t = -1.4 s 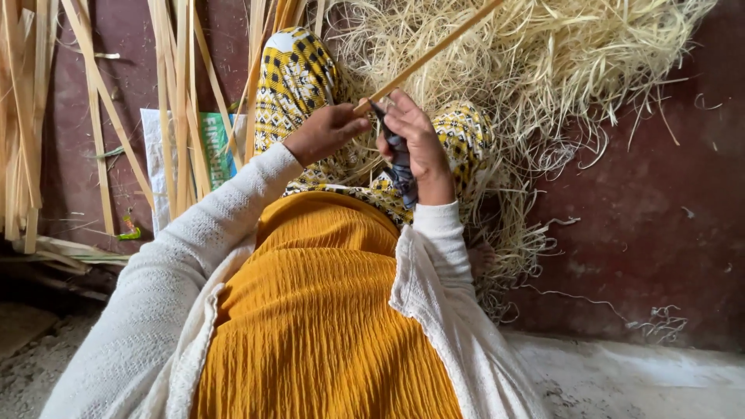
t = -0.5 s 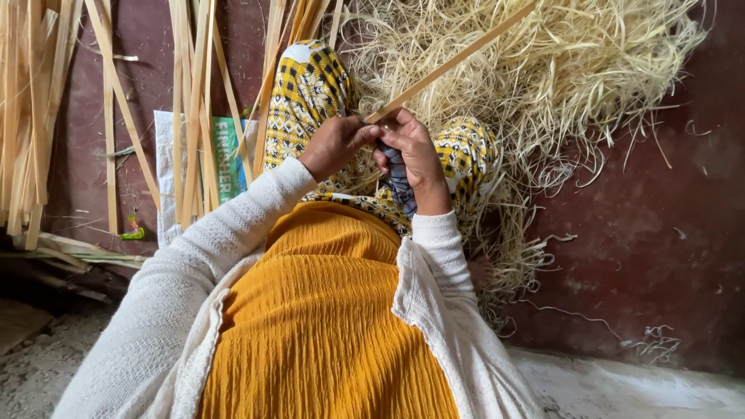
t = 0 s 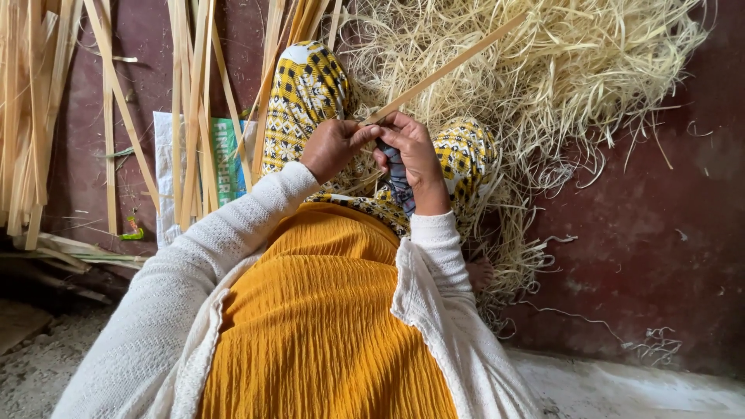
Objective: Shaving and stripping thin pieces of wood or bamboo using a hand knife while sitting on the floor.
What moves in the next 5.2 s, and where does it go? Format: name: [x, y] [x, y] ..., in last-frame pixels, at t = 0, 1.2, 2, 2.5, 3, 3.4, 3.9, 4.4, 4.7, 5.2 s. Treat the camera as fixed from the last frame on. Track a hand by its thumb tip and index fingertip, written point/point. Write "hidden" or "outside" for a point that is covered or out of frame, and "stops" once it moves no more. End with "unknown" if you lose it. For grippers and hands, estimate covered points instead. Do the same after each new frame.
thin bamboo strip: [425, 83] [378, 125] [370, 69] [396, 71] [391, 78] [391, 81] [362, 138] [357, 111] [388, 101] [384, 106]
knife with dark cloth-wrapped handle: [396, 169] [423, 146] [428, 154] [386, 162] [394, 157] [396, 154] [428, 140] [438, 150] [382, 160] [386, 159]
left hand: [377, 129]/[358, 154] [361, 140]/[346, 168] [344, 99]/[353, 111] [370, 120]/[374, 118] [378, 111]/[370, 130] [377, 115]/[365, 136] [349, 158]/[342, 182] [342, 144]/[336, 154] [360, 133]/[357, 142] [356, 133]/[356, 144]
right hand: [381, 130]/[378, 123] [415, 106]/[418, 97] [420, 110]/[414, 92] [368, 121]/[369, 97] [381, 117]/[382, 105] [382, 117]/[381, 108] [429, 102]/[428, 98] [439, 110]/[438, 101] [366, 129]/[367, 118] [368, 128]/[369, 120]

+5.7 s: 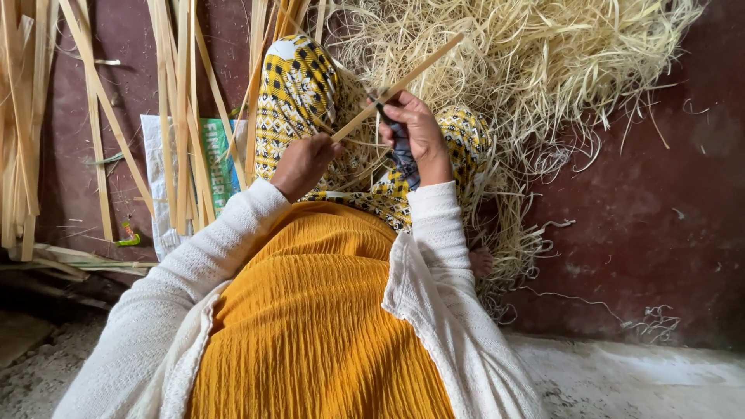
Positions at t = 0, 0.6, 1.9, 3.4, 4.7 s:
thin bamboo strip: [355, 122] [336, 147] [375, 92] [349, 152] [377, 115]
knife with dark cloth-wrapped handle: [398, 140] [421, 129] [387, 151] [469, 123] [390, 155]
left hand: [338, 147]/[335, 159] [319, 167]/[314, 180] [353, 113]/[361, 123] [309, 182]/[318, 195] [349, 138]/[355, 146]
right hand: [384, 105]/[382, 95] [410, 92]/[411, 86] [369, 117]/[370, 106] [477, 79]/[476, 72] [368, 122]/[373, 117]

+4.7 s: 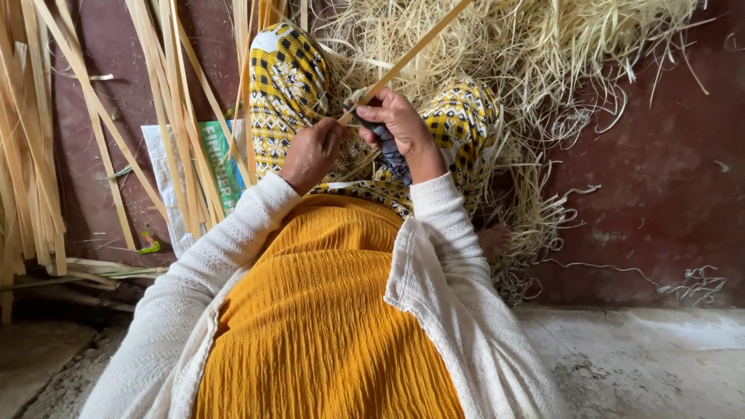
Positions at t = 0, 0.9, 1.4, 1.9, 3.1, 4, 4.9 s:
thin bamboo strip: [367, 99] [334, 142] [328, 123] [345, 97] [349, 106] [328, 140] [316, 142]
knife with dark cloth-wrapped handle: [385, 140] [421, 111] [449, 110] [375, 144] [372, 144] [402, 126] [449, 94]
left hand: [339, 127]/[347, 135] [308, 173]/[317, 183] [312, 161]/[318, 152] [328, 120]/[335, 134] [338, 118]/[337, 139] [319, 156]/[311, 177] [296, 169]/[297, 174]
right hand: [359, 107]/[363, 101] [409, 74]/[408, 70] [439, 65]/[437, 57] [350, 114]/[349, 103] [347, 115]/[351, 110] [384, 91]/[382, 84] [444, 45]/[442, 38]

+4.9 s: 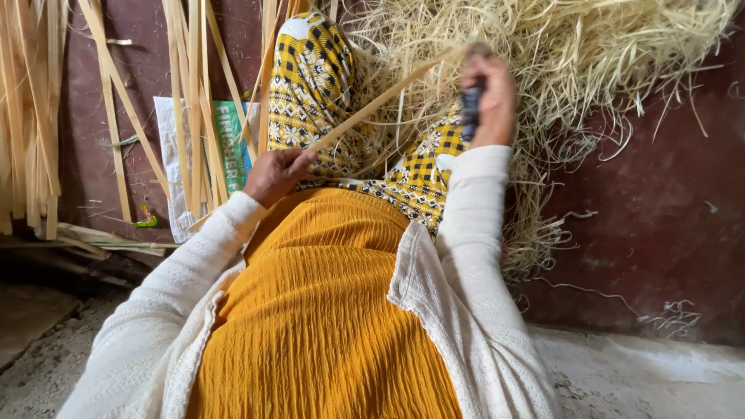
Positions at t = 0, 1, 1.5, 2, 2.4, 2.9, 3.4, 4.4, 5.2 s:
thin bamboo strip: [335, 134] [374, 90] [373, 101] [370, 116] [364, 122] [350, 139] [375, 105] [370, 117] [359, 132]
knife with dark cloth-wrapped handle: [471, 102] [393, 133] [407, 126] [427, 112] [431, 107] [466, 97] [429, 135] [415, 131] [434, 119]
left hand: [312, 159]/[312, 163] [361, 103]/[366, 111] [360, 117]/[363, 134] [360, 131]/[359, 147] [352, 137]/[353, 152] [328, 160]/[331, 167] [350, 131]/[353, 142] [344, 141]/[346, 154] [337, 155]/[338, 164]
right hand: [474, 53]/[472, 46] [376, 104]/[372, 91] [394, 93]/[390, 82] [418, 77]/[416, 64] [424, 69]/[422, 58] [471, 42]/[465, 29] [416, 93]/[407, 69] [400, 99]/[400, 90] [423, 84]/[423, 77]

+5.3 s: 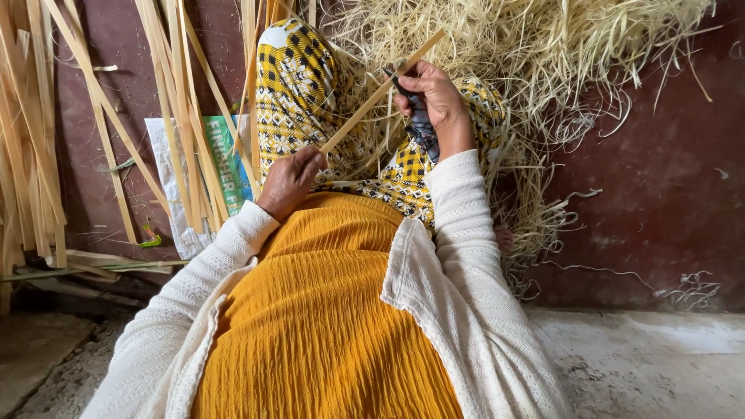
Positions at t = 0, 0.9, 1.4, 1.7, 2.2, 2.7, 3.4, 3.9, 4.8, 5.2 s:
thin bamboo strip: [341, 134] [333, 138] [347, 107] [350, 116] [346, 126] [339, 138] [313, 151] [347, 106] [352, 116] [353, 123]
knife with dark cloth-wrapped handle: [418, 113] [468, 90] [390, 140] [390, 138] [412, 120] [426, 106] [492, 87] [395, 138] [386, 142] [402, 131]
left hand: [321, 158]/[323, 168] [306, 171]/[312, 182] [324, 139]/[329, 137] [329, 145]/[334, 141] [327, 152]/[332, 155] [322, 163]/[327, 163] [291, 177]/[300, 176] [324, 123]/[336, 136] [332, 127]/[341, 146] [329, 140]/[337, 160]
right hand: [402, 77]/[402, 72] [471, 39]/[468, 29] [362, 100]/[358, 83] [368, 107]/[365, 97] [396, 85]/[392, 71] [416, 70]/[415, 61] [508, 40]/[508, 23] [377, 104]/[369, 74] [366, 115]/[361, 100] [383, 101]/[380, 87]

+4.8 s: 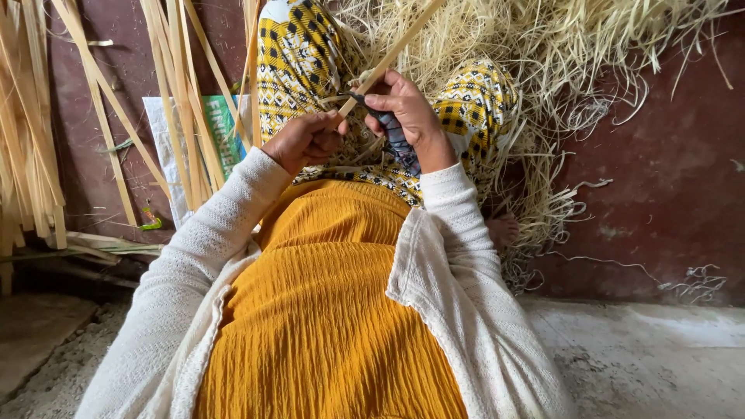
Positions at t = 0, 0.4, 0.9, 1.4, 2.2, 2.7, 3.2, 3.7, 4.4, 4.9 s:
thin bamboo strip: [355, 99] [356, 107] [350, 118] [341, 133] [323, 134] [342, 121] [337, 91] [293, 73] [396, 7] outside
knife with dark cloth-wrapped handle: [390, 128] [407, 116] [417, 109] [431, 99] [486, 73] [417, 87] [417, 91] [422, 90] [386, 103] [372, 117]
left hand: [334, 110]/[344, 131] [331, 124]/[339, 145] [324, 139]/[332, 157] [321, 147]/[328, 165] [300, 155]/[306, 171] [317, 140]/[327, 157] [302, 123]/[314, 121] outside/[309, 15] [342, 85]/[355, 61] [344, 89]/[357, 59]
right hand: [369, 98]/[365, 82] [388, 84]/[385, 68] [402, 69]/[402, 58] [418, 53]/[417, 41] [495, 11]/outside [407, 47]/[417, 43] [422, 31]/[417, 37] [429, 44]/[432, 23] [377, 57]/[369, 33] [356, 84]/[355, 31]

